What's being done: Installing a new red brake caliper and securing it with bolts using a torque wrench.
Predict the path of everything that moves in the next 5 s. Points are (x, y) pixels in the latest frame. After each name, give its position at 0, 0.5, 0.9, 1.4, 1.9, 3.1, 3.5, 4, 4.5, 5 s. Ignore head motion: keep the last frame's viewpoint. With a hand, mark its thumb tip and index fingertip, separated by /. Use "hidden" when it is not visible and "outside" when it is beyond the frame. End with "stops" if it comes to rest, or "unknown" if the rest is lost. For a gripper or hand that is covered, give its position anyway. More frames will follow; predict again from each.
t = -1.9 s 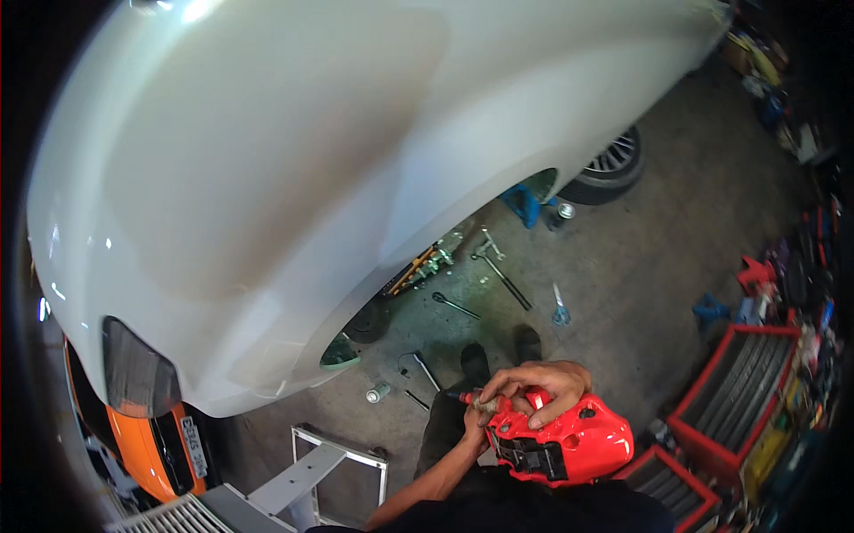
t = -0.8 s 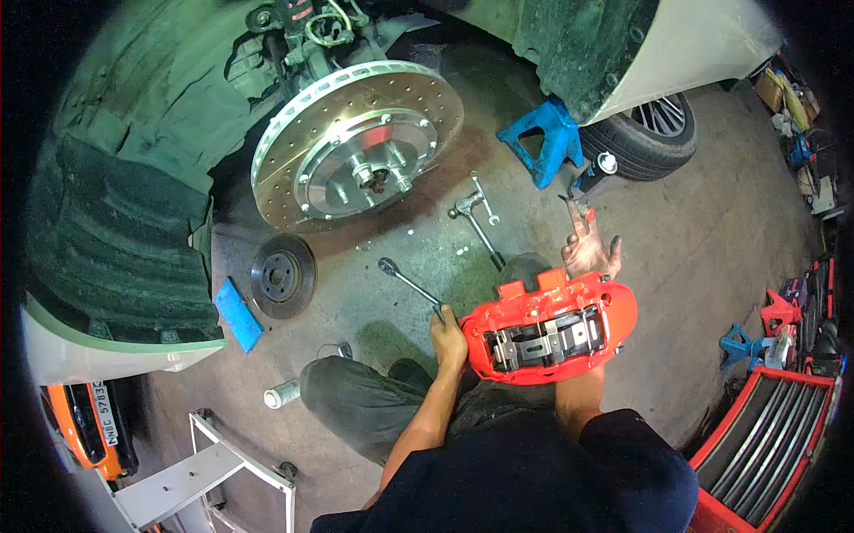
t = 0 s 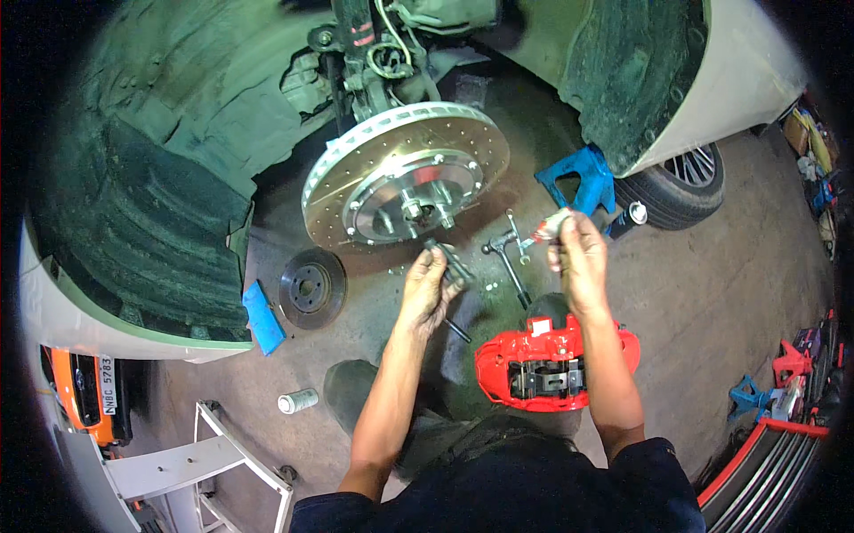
small red threadlocker bottle: (548, 228) (525, 249) (515, 251) (517, 252) (518, 253) (527, 248) stops
black caliper bolt: (456, 264) (474, 294) (476, 288) (476, 288) (477, 289) (476, 287) (476, 288) (475, 277) stops
black caliper bolt: (446, 263) (461, 267) (472, 270) (473, 269) (475, 269) (474, 268) (475, 267) (464, 258) stops
left hand: (433, 250)/(446, 252) (478, 271)/(484, 288) (472, 278)/(477, 292) (473, 277)/(480, 287) (475, 276)/(484, 288) (473, 275)/(479, 288) (475, 275)/(484, 287) (471, 264)/(482, 270) stops
right hand: (568, 219)/(554, 217) (527, 249)/(528, 238) (510, 255)/(515, 244) (510, 257)/(514, 246) (511, 259)/(516, 247) (520, 253)/(525, 244) stops

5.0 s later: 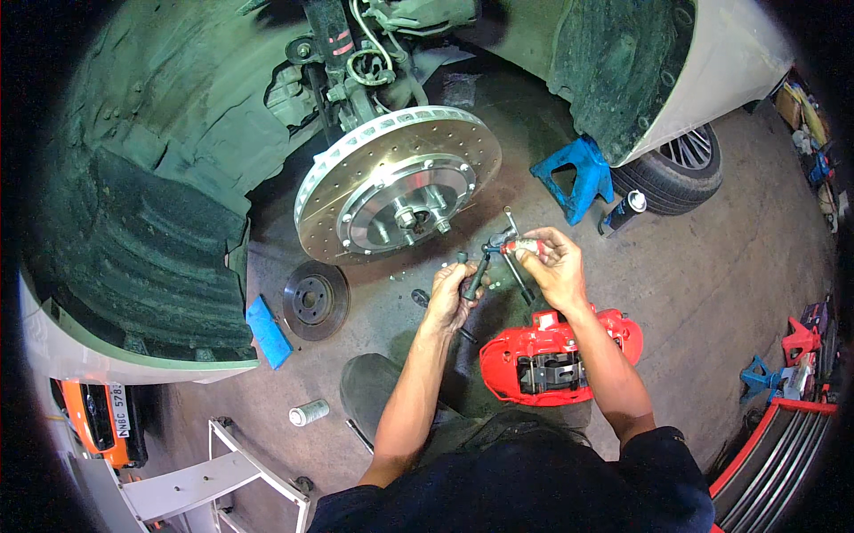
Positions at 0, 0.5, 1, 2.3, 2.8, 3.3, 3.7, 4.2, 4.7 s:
red brake caliper: (558, 358) (558, 358) (558, 358) (549, 356) (544, 358) (568, 365) (587, 373) (600, 383) (582, 374)
small red threadlocker bottle: (524, 247) (524, 249) (526, 251) (633, 255) (595, 292) stops
black caliper bolt: (476, 277) (477, 277) (476, 275) (466, 327) (457, 331) (483, 308) (494, 319) (509, 332) (509, 332)
black caliper bolt: (462, 260) (462, 261) (466, 261) (461, 326) (452, 330) (473, 307) (480, 296) (454, 279) (454, 279)
long torque wrench with black handle: (518, 277) (518, 277) (518, 277) (518, 277) (518, 277) (518, 277) (518, 277) (521, 288) (425, 301)
left hand: (469, 264)/(480, 269) (470, 264)/(476, 269) (467, 265)/(484, 265) (455, 322)/(462, 326) (446, 327)/(456, 331) (478, 304)/(483, 309) (477, 300)/(469, 301) (538, 300)/(515, 295) (432, 310)/(420, 300)
right hand: (520, 254)/(524, 238) (518, 255)/(522, 241) (523, 255)/(528, 242) (623, 255)/(638, 247) (595, 289)/(613, 283) (646, 316)/(632, 327) (664, 329)/(654, 338) (676, 340)/(664, 349) (664, 337)/(651, 348)

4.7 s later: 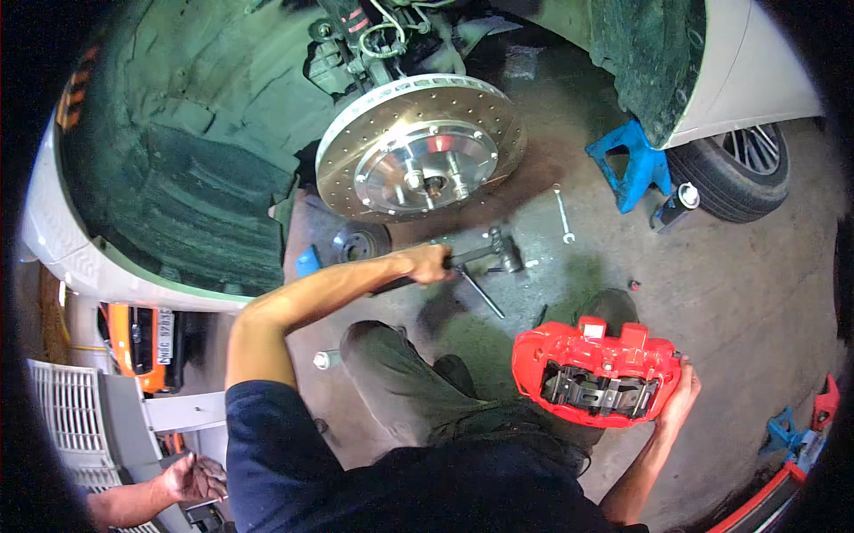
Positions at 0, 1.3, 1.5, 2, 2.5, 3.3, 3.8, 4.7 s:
red brake caliper: (596, 374) (575, 361) (570, 353) (262, 262) (274, 217) (303, 209) (313, 202) (357, 182)
left hand: (453, 277)/(446, 266) (432, 368)/(417, 345) (515, 337)/(498, 331) (281, 245)/(312, 226) (308, 209)/(332, 186) (328, 201)/(369, 177) (342, 199)/(378, 186) (349, 192)/(382, 177)
right hand: (688, 356)/(673, 365) (661, 332)/(648, 345) (661, 320)/(646, 328) (315, 160)/(344, 142) (281, 143)/(317, 113) (306, 152)/(338, 123) (295, 154)/(324, 138) (560, 280)/(577, 291)

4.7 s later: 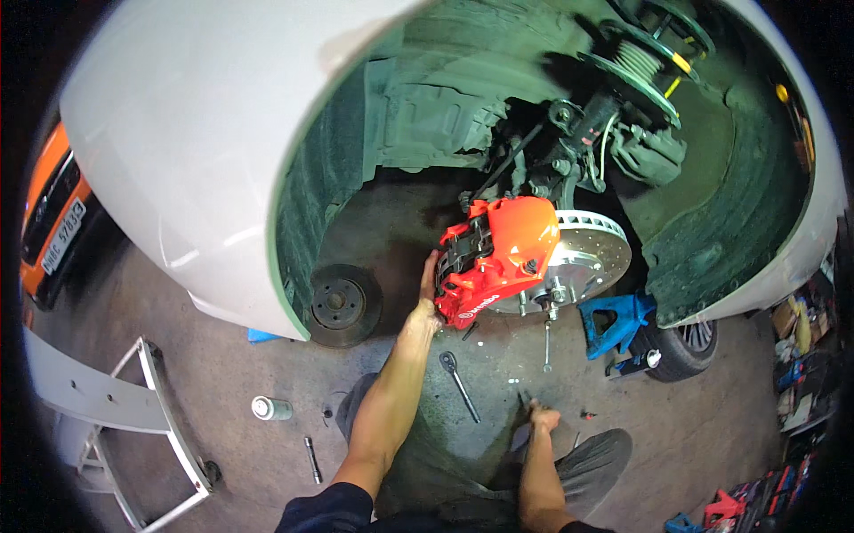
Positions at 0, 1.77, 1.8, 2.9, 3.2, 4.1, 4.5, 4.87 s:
red brake caliper: (494, 259) (501, 258) (502, 258) (500, 258) (497, 254) (446, 233) (431, 228) (499, 244)
black caliper bolt: (522, 401) (435, 201) (439, 201) (460, 205) hidden hidden hidden hidden
left hand: (431, 250)/(468, 256) (435, 249)/(474, 251) (435, 248)/(474, 251) (436, 247)/(474, 250) (433, 247)/(473, 252) (411, 255)/(435, 264) (416, 251)/(434, 259) (429, 251)/(451, 250)
right hand: (532, 400)/(541, 412) (491, 196)/(482, 194) (495, 196)/(486, 193) (489, 208)/(494, 190) (479, 202)/(493, 187) (544, 407)/(548, 409) (557, 470)/(571, 480) (550, 451)/(564, 456)

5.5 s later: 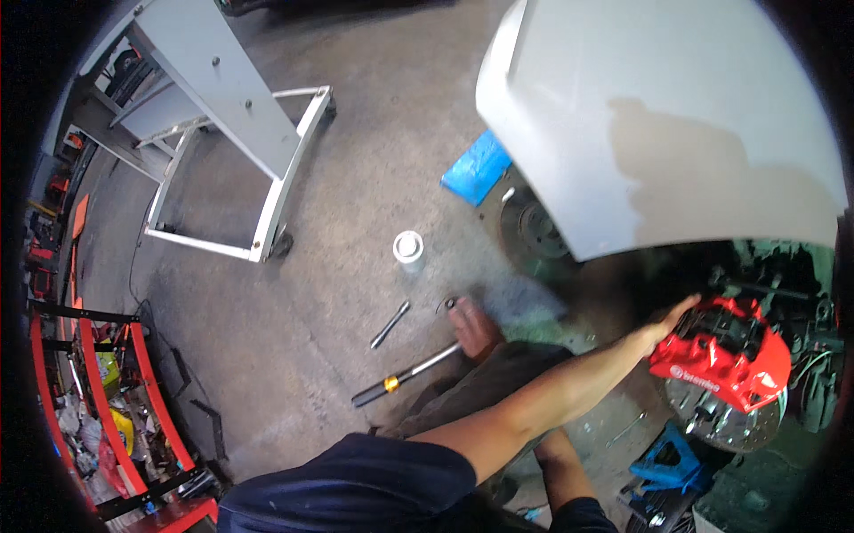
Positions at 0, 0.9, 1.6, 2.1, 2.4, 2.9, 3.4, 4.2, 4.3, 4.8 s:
red brake caliper: (721, 353) (720, 354) (711, 349) (714, 340) stops
small metal bit socket: hidden hidden (799, 326) (766, 270) (767, 271) (764, 279) stops
right hand: (492, 380)/(502, 367) (466, 348)/(469, 336) (792, 346)/(800, 317) (763, 293)/(758, 270) (766, 288)/(763, 266) (760, 291)/(778, 262) (767, 279)/(774, 257) (746, 310)/(757, 271) (753, 297)/(773, 265) (745, 303)/(759, 273)

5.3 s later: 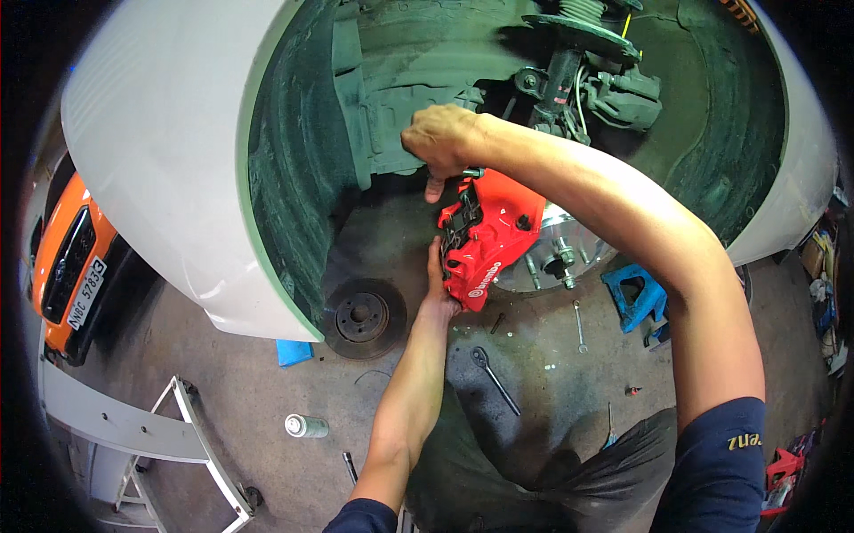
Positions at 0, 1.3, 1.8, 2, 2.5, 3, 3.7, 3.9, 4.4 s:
black caliper bolt: (496, 322) (496, 322) (496, 322) (496, 322) (496, 322) (496, 322) (496, 322) (515, 319) (523, 320)
left hand: (438, 235)/(478, 234) (431, 236)/(470, 235) (432, 236)/(473, 237) (432, 236)/(476, 235) (427, 240)/(469, 244) (431, 235)/(474, 239) (447, 293)/(462, 312) (498, 324)/(479, 323) (507, 330)/(496, 329)
right hand: (441, 192)/(424, 159) (448, 177)/(444, 154) (442, 194)/(434, 165) (439, 189)/(430, 154) (440, 194)/(433, 194) (482, 167)/(488, 162) (578, 313)/(569, 320) (593, 399)/(595, 404) (617, 384)/(626, 384)

